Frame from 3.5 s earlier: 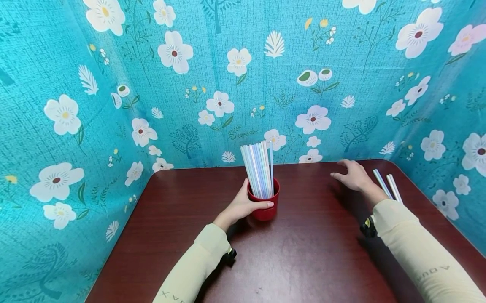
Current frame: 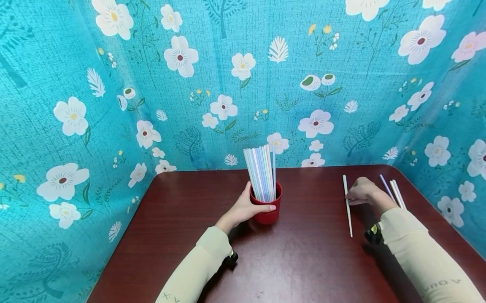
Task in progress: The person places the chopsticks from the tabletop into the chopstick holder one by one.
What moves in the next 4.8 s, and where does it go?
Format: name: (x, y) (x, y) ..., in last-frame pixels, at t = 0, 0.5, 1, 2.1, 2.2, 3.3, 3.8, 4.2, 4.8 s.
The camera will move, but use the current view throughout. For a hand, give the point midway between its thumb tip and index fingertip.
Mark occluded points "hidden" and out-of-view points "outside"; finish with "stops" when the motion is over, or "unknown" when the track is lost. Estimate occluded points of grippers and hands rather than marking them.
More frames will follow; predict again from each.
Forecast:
pale green straw-like chopstick: (348, 205) (335, 195) (321, 173) (291, 151) (289, 154) (275, 174) hidden hidden hidden
right hand: (352, 198) (341, 187) (328, 164) (297, 145) (294, 149) (279, 170) (278, 173) (279, 172) (308, 162)

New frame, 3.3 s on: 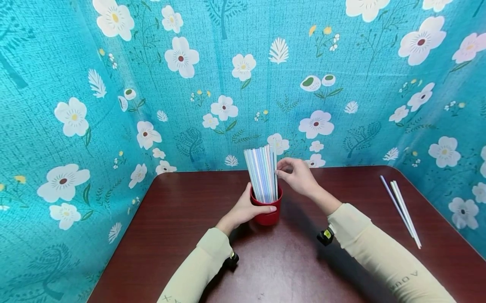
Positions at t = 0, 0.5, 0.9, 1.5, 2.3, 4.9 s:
right hand: (280, 170) (278, 174) (280, 173) (309, 162) (369, 173) unknown

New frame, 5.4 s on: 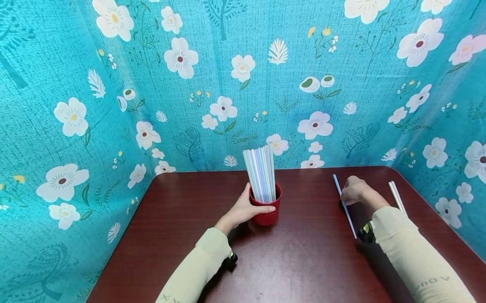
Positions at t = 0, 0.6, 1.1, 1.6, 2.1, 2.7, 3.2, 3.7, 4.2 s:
blue straw-like chopstick: (345, 206) (329, 191) (315, 173) (299, 157) (294, 150) (279, 166) (274, 174) stops
right hand: (348, 198) (332, 183) (320, 164) (304, 150) (300, 145) (284, 164) (279, 173) stops

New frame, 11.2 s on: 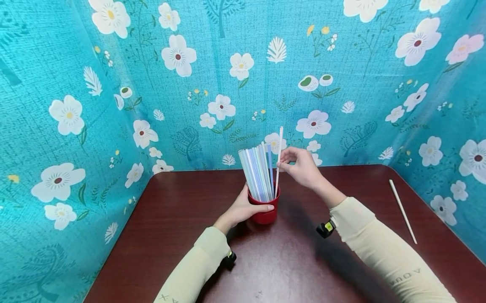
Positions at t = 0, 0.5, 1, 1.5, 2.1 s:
white straw-like chopstick: (279, 163) (273, 171) (272, 174) stops
right hand: (282, 162) (277, 172) (275, 175) (275, 178) (302, 171)

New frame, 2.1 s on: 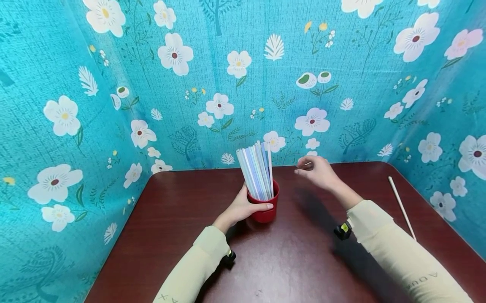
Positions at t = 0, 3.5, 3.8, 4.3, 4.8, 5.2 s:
pale yellow-green straw-like chopstick: (402, 208) (356, 209) (347, 210) (327, 200) (312, 174) (296, 155)
right hand: (301, 169) (358, 199) (348, 200) (330, 190) (317, 164) (302, 147)

